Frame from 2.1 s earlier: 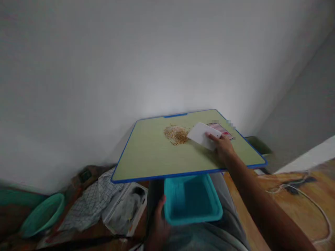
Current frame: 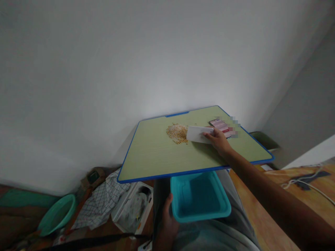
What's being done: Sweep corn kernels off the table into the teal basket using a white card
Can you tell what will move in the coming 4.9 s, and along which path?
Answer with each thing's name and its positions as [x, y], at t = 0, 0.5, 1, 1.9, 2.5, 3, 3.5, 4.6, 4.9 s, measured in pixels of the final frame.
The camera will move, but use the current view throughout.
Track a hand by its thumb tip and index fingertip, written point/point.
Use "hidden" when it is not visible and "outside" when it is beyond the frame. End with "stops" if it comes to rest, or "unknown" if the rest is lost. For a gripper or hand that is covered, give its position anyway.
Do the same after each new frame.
white card: [200, 135] [200, 134] [203, 138] [214, 148] [211, 149] [209, 150] [204, 152] [202, 161] [203, 163]
left hand: [168, 193]/[175, 194] [174, 200]/[173, 196] unknown
right hand: [200, 133]/[202, 131] [201, 133]/[202, 131] [205, 136]/[206, 134] [217, 147]/[225, 148] [214, 147]/[221, 148] [212, 148]/[219, 149] [208, 150]/[213, 151] [204, 159]/[205, 157] [204, 161]/[206, 159]

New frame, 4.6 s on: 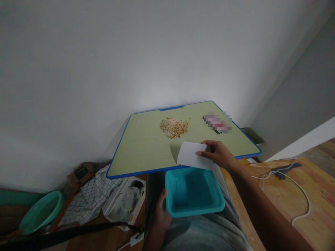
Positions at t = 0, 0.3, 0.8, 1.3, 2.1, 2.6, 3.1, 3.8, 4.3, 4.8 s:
white card: [195, 155] [195, 157] [207, 138] [227, 137] [212, 143] [208, 145] [205, 146] [204, 148] [204, 155] [197, 151]
left hand: [165, 189]/[168, 190] [166, 188]/[170, 188] [166, 188]/[169, 189] [165, 189]/[168, 189] [166, 190]/[171, 188] [170, 188]/[177, 186] [168, 188]/[173, 186] [168, 189]/[172, 187] [167, 191]/[168, 188] [163, 189]/[170, 186]
right hand: [197, 153]/[198, 151] [197, 156]/[199, 154] [213, 137]/[214, 136] [233, 134]/[234, 134] [219, 141]/[220, 139] [214, 142]/[215, 142] [212, 143]/[212, 143] [210, 145]/[211, 145] [209, 151]/[209, 152] [201, 147]/[200, 148]

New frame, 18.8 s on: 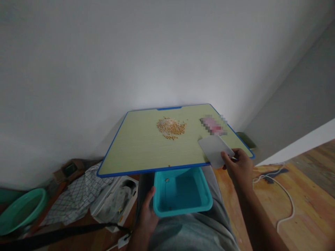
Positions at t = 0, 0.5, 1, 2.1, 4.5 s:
white card: [216, 150] [200, 154] [195, 158] [193, 155] [181, 128]
right hand: [220, 151]/[227, 154] [205, 155]/[211, 156] [202, 156]/[203, 154] [201, 153]/[201, 152] [187, 124]/[188, 124]

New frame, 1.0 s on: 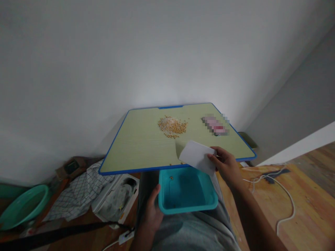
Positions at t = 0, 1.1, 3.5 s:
white card: [198, 156] [196, 153] [184, 126]
right hand: [205, 154]/[206, 153] [204, 151]/[204, 150] [190, 122]/[190, 122]

